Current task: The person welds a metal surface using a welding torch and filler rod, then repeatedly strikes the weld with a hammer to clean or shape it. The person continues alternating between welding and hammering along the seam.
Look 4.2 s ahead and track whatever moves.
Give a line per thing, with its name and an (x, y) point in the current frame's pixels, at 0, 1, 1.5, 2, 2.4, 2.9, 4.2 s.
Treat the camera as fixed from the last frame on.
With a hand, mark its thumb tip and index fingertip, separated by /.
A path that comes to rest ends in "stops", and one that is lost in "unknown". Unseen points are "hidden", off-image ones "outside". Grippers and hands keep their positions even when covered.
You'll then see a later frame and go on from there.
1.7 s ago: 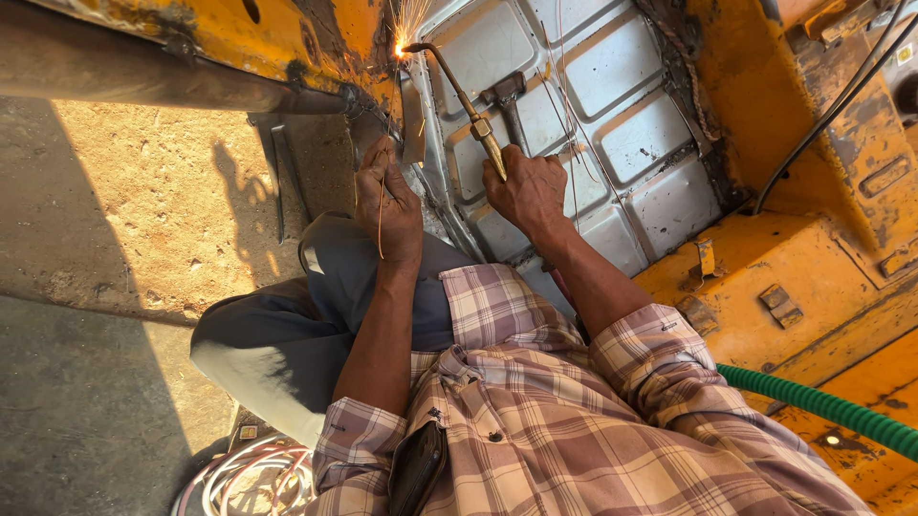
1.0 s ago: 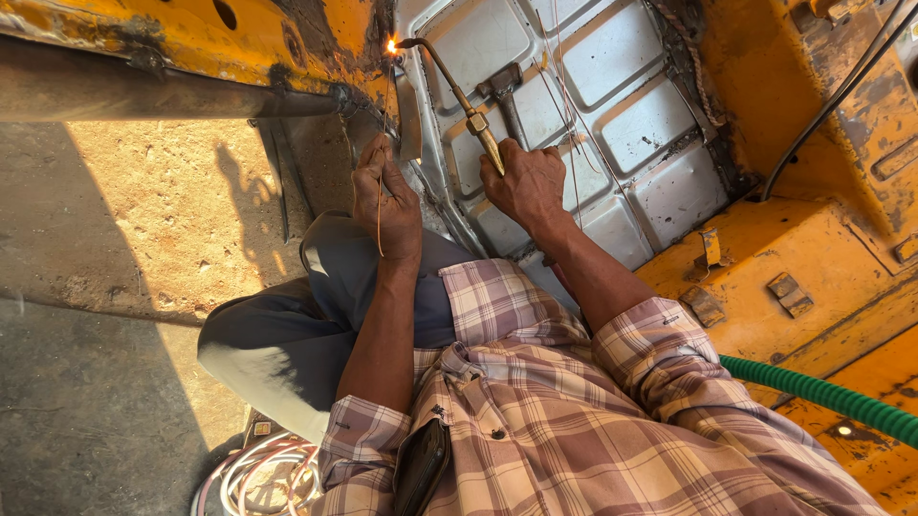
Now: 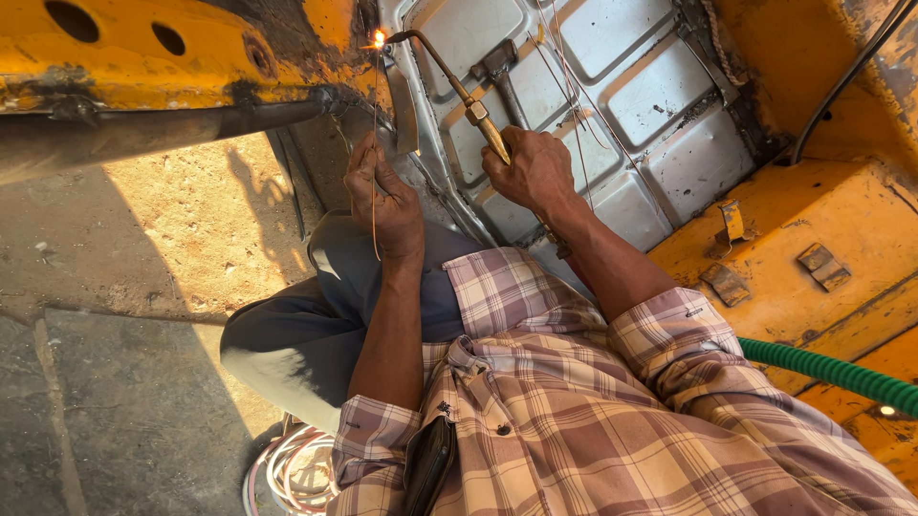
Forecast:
brass welding torch: (476, 112) (474, 112) (475, 114) (474, 115) (473, 115) (499, 104) (393, 387)
thin copper filler rod: (374, 165) (375, 163) (377, 167) (377, 166) (378, 169) (369, 212) (394, 443)
left hand: (384, 155)/(377, 155) (384, 155)/(380, 156) (384, 155)/(380, 158) (384, 157)/(381, 158) (385, 156)/(381, 157) (382, 177)/(371, 178) (422, 397)/(389, 402)
right hand: (488, 156)/(501, 161) (485, 156)/(499, 158) (485, 154)/(498, 158) (484, 156)/(498, 160) (483, 156)/(497, 161) (498, 156)/(514, 150) (491, 427)/(434, 362)

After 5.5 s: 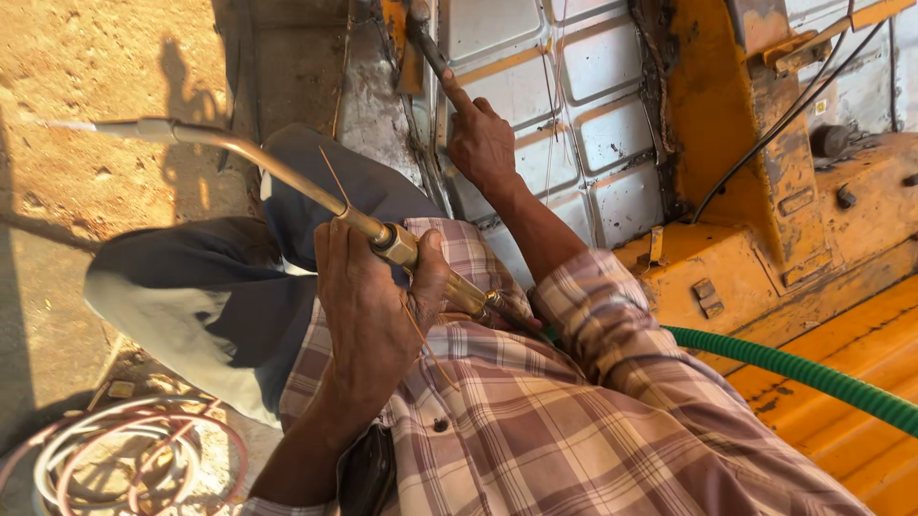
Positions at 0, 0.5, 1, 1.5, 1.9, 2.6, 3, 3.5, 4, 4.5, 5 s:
brass welding torch: (396, 245) (399, 251) (404, 237) (407, 247) (406, 249) (407, 249) (406, 244) (407, 245) (414, 247) (425, 242) (478, 205)
thin copper filler rod: (379, 258) (381, 262) (385, 247) (386, 257) (390, 268) (393, 271) (395, 267) (394, 266) (396, 268) (408, 260) hidden
dark metal hammer: (450, 83) (463, 86) (463, 64) (487, 79) (505, 123) (478, 137) (482, 140) (483, 145) (473, 153) (474, 144) (538, 174)
left hand: (439, 242)/(403, 241) (441, 242)/(409, 244) (445, 235)/(409, 240) (446, 237)/(411, 242) (446, 241)/(412, 247) (451, 241)/(417, 244) (451, 242)/(417, 246) (452, 236)/(417, 244) (452, 235)/(418, 239) (467, 241)/(429, 245) (521, 213)/(491, 210)
right hand: (460, 120)/(449, 71) (460, 111)/(458, 62) (469, 91)/(468, 47) (482, 106)/(489, 64) (493, 131)/(510, 98) (469, 155)/(480, 122) (473, 159)/(486, 127) (474, 157)/(488, 122) (461, 164)/(468, 123) (472, 165)/(477, 127) (531, 257)/(506, 217)

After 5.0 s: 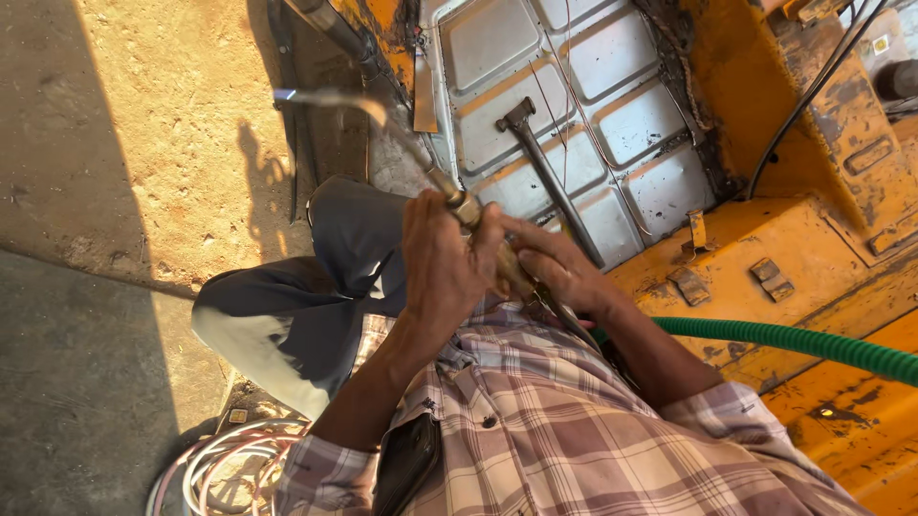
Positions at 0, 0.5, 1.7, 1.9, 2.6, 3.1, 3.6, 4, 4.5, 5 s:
brass welding torch: (466, 209) (530, 155) (514, 91) (508, 92) (511, 98) (508, 96) (503, 97) stops
thin copper filler rod: hidden hidden (429, 142) (427, 131) (425, 126) (441, 129) (442, 134) stops
left hand: (498, 211)/(472, 212) (517, 188)/(506, 178) (451, 140)/(446, 136) (444, 127)/(439, 127) (431, 123)/(428, 111) (452, 134)/(447, 125) (452, 129)/(451, 126) (457, 131)/(452, 130) stops
right hand: (530, 253)/(502, 217) (525, 213)/(524, 188) (531, 131)/(552, 130) (526, 131)/(548, 130) (528, 139)/(546, 139) (526, 153)/(551, 157) (523, 149)/(540, 144) (507, 143)/(534, 149) (511, 141)/(533, 145) (513, 140)/(535, 146)

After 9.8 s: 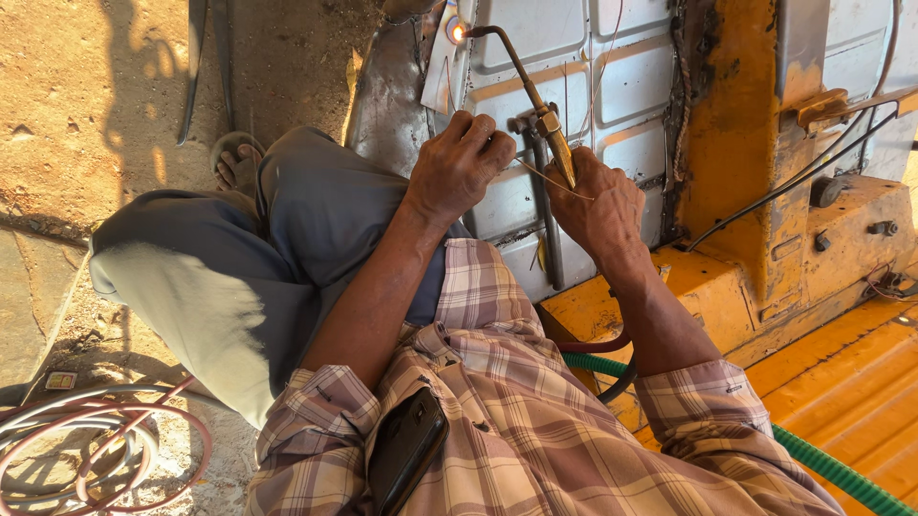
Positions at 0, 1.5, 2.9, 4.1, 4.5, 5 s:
brass welding torch: (548, 122) (548, 137) (468, 277) (463, 293) (458, 275) (465, 289)
thin copper filler rod: (491, 143) (416, 170) (458, 320) (433, 299) (433, 286) (439, 300)
dark metal hammer: (545, 196) (545, 196) (545, 196) (534, 96) (510, 78) (532, 98)
left hand: (504, 146)/(499, 147) (433, 131)/(430, 129) (520, 276)/(480, 273) (497, 279)/(460, 278) stops
right hand: (551, 170)/(568, 182) (557, 189)/(573, 187) (516, 294)/(524, 263) (516, 114)/(527, 76) (512, 117)/(518, 84) (516, 113)/(528, 74)

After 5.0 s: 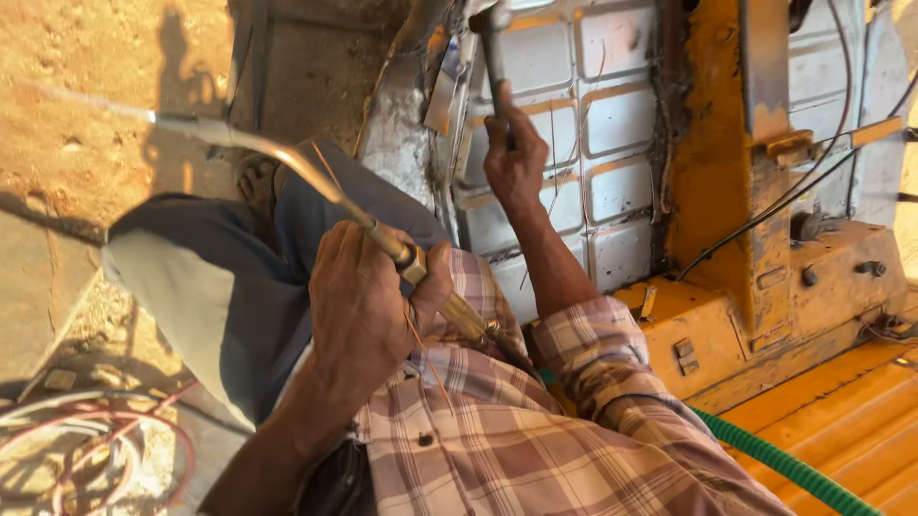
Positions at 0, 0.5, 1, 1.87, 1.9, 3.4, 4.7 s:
brass welding torch: (410, 262) (409, 258) (412, 261) (424, 242) (427, 241) (528, 155) (515, 138)
thin copper filler rod: (384, 272) (386, 270) (393, 273) (404, 231) (408, 230) hidden (386, 161)
dark metal hammer: (501, 103) (490, 104) (489, 93) (549, 71) (559, 75) (533, 203) (533, 203)
left hand: (448, 253)/(408, 249) (449, 253)/(410, 250) (453, 254)/(415, 253) (458, 225)/(430, 228) (460, 224)/(434, 227) (368, 167)/(372, 159) (394, 143)/(393, 146)
right hand: (488, 119)/(495, 81) (482, 90)/(499, 59) (478, 96)/(498, 67) (549, 40)/(559, 26) (559, 41)/(572, 27) (531, 202)/(540, 187) (526, 184)/(533, 162)

